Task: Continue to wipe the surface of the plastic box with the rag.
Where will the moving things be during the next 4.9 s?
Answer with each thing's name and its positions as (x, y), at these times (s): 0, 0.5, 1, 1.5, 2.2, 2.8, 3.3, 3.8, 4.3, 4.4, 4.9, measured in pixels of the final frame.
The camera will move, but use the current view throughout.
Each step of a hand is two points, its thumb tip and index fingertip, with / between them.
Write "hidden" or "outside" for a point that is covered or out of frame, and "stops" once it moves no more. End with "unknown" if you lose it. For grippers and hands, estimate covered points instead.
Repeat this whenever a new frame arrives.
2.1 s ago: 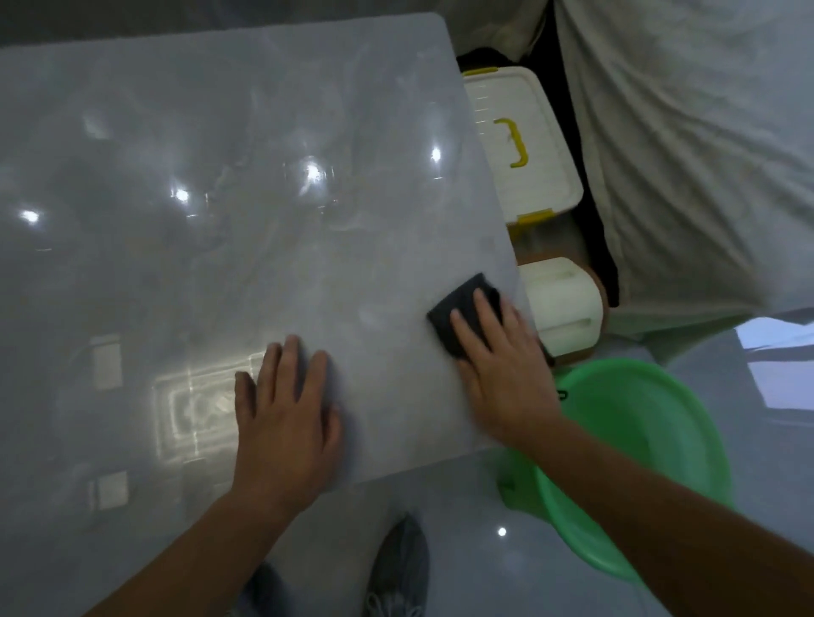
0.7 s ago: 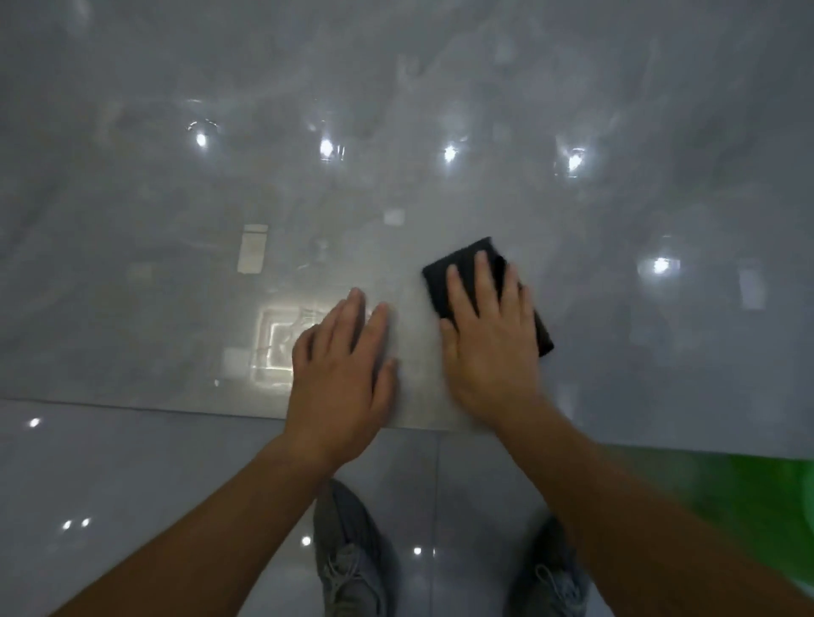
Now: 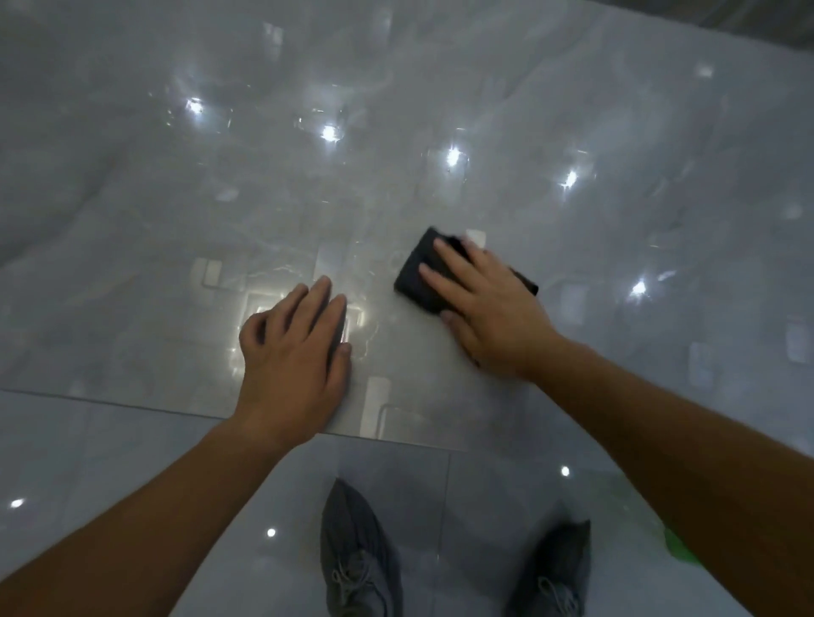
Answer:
dark gray rag: (452, 280) (400, 300) (456, 206) (526, 77) (415, 10) outside outside (404, 10) (442, 72) (403, 96) (424, 141)
left hand: (342, 343)/(337, 302) (302, 312)/(297, 274) (308, 260)/(304, 223) (360, 114)/(345, 72) (349, 100)/(336, 74) (271, 65)/(263, 33) (244, 71)/(248, 44) (216, 125)/(219, 99) (232, 190)/(226, 149) (236, 197)/(229, 154) (222, 210)/(231, 177)
right hand: (442, 303)/(426, 260) (403, 327)/(376, 290) (444, 233)/(437, 191) (503, 95)/(507, 60) (391, 30)/outside outside outside (375, 11)/outside (416, 78)/(430, 44) (368, 117)/(381, 74) (382, 157)/(402, 113)

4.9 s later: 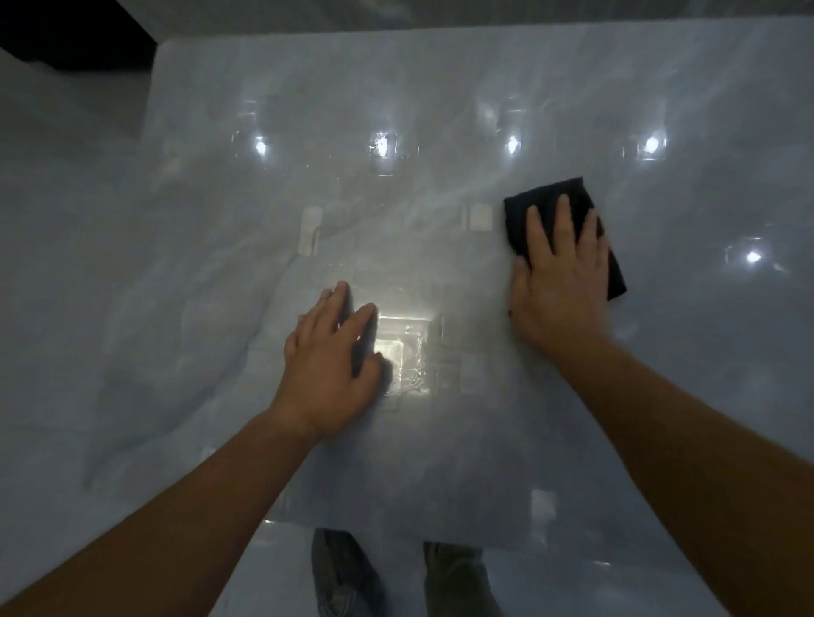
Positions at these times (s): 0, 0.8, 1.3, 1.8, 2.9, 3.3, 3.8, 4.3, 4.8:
dark gray rag: (560, 239) (539, 424) (480, 468) (517, 477) (289, 447) (252, 368) (299, 344) (337, 255) (394, 181)
left hand: (378, 353)/(371, 305) (323, 487)/(328, 430) (384, 532)/(387, 467) (388, 523)/(388, 468) (223, 410)/(221, 361) (151, 393)/(185, 350) (183, 398)/(209, 361) (203, 366)/(216, 334) (210, 269)/(215, 233)
right hand: (515, 260)/(529, 210) (516, 452)/(519, 395) (473, 511)/(464, 456) (486, 510)/(487, 453) (281, 492)/(263, 445) (233, 406)/(229, 361) (279, 369)/(280, 325) (317, 276)/(318, 235) (369, 202)/(375, 162)

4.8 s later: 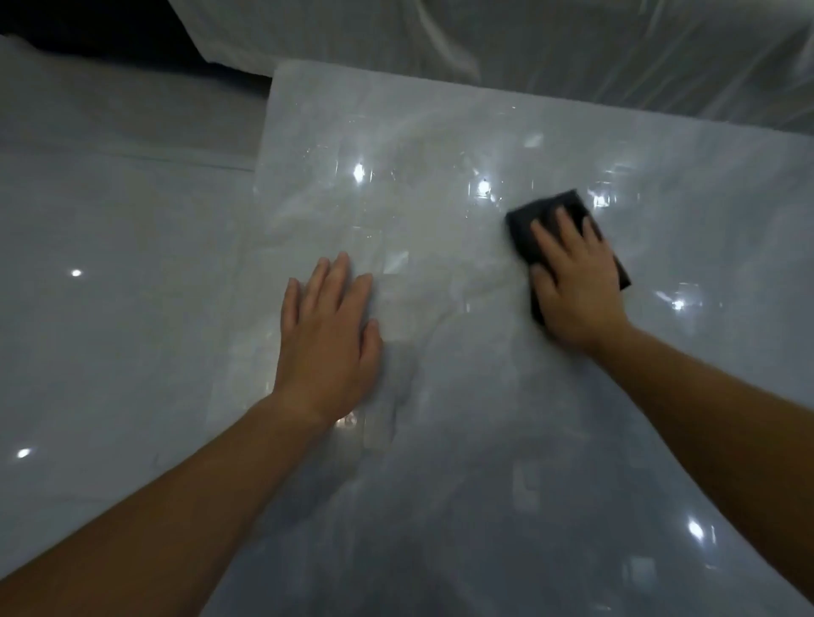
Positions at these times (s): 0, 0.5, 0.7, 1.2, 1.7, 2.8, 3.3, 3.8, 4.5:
dark gray rag: (560, 244) (557, 144) (473, 157) (486, 105) (462, 122) (374, 187) (325, 234) (370, 259) (324, 255)
left hand: (368, 325)/(363, 282) (416, 212)/(395, 171) (417, 216)/(393, 175) (423, 220)/(396, 182) (344, 244)/(324, 206) (311, 275)/(299, 246) (302, 333)/(279, 295) (313, 351)/(281, 304) (260, 502)/(257, 451)
right hand: (533, 262)/(531, 221) (531, 167)/(527, 131) (454, 194)/(442, 151) (462, 134)/(459, 98) (437, 149)/(433, 112) (383, 216)/(353, 190) (348, 270)/(303, 251) (386, 293)/(347, 268) (324, 285)/(303, 246)

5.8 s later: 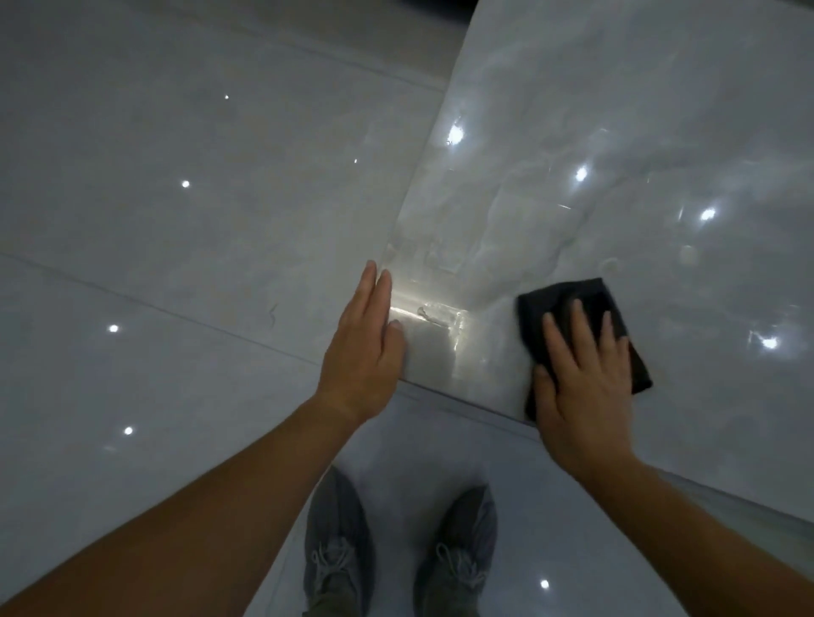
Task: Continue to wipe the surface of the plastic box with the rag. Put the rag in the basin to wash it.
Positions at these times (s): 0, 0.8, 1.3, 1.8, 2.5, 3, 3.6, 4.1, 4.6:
dark gray rag: (575, 341) (427, 332) (634, 291) (687, 171) (755, 433) hidden outside outside outside
left hand: (395, 318)/(386, 271) (381, 306)/(375, 273) (466, 325)/(460, 274) (522, 282)/(501, 241) (611, 428)/(580, 410) unknown
right hand: (540, 364)/(546, 315) (405, 371)/(387, 325) (587, 308)/(603, 263) (642, 185)/(664, 145) (749, 451)/(752, 421) unknown

